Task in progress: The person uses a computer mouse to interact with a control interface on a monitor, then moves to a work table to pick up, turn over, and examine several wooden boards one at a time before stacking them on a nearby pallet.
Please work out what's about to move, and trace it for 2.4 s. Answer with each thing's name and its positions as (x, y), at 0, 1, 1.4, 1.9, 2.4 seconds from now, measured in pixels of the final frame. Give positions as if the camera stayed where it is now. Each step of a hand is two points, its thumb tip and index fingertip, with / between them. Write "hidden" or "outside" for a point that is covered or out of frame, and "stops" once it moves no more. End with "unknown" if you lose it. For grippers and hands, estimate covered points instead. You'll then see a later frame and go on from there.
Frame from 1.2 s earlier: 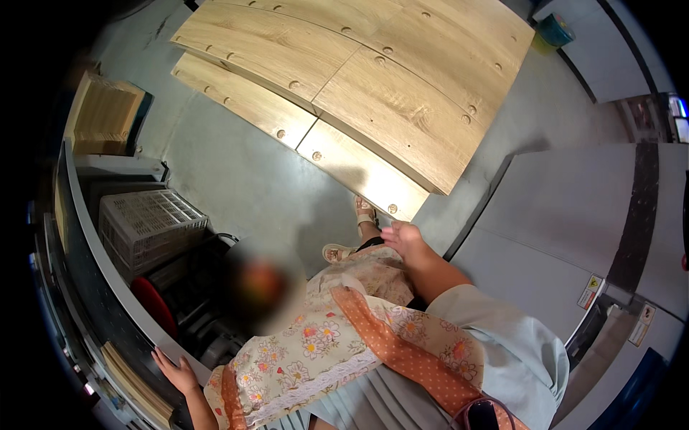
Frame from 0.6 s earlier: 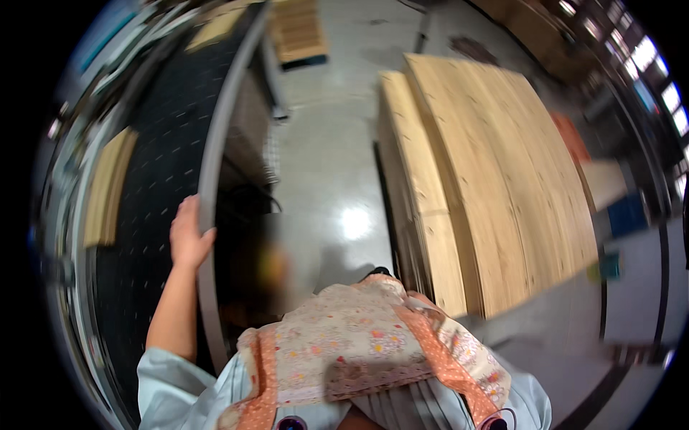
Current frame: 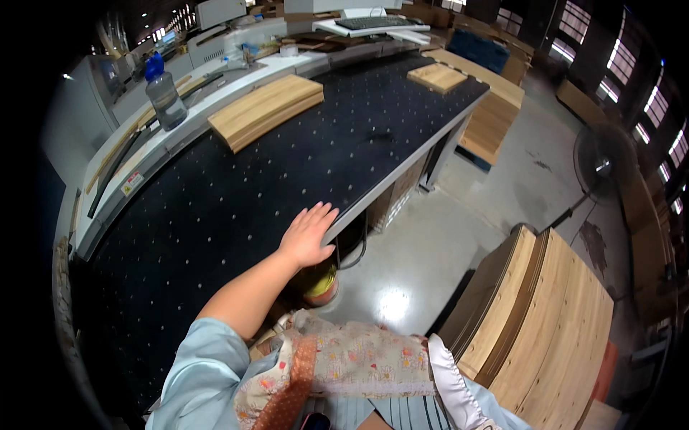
left hand: (329, 248)/(331, 211) (326, 244)/(325, 215) (325, 244)/(313, 221) (294, 237)/(271, 240) (294, 257)/(280, 265)
right hand: (406, 346)/(411, 341) (416, 296)/(414, 298) (398, 234)/(402, 229) (474, 108)/(476, 105) (462, 103)/(463, 95)

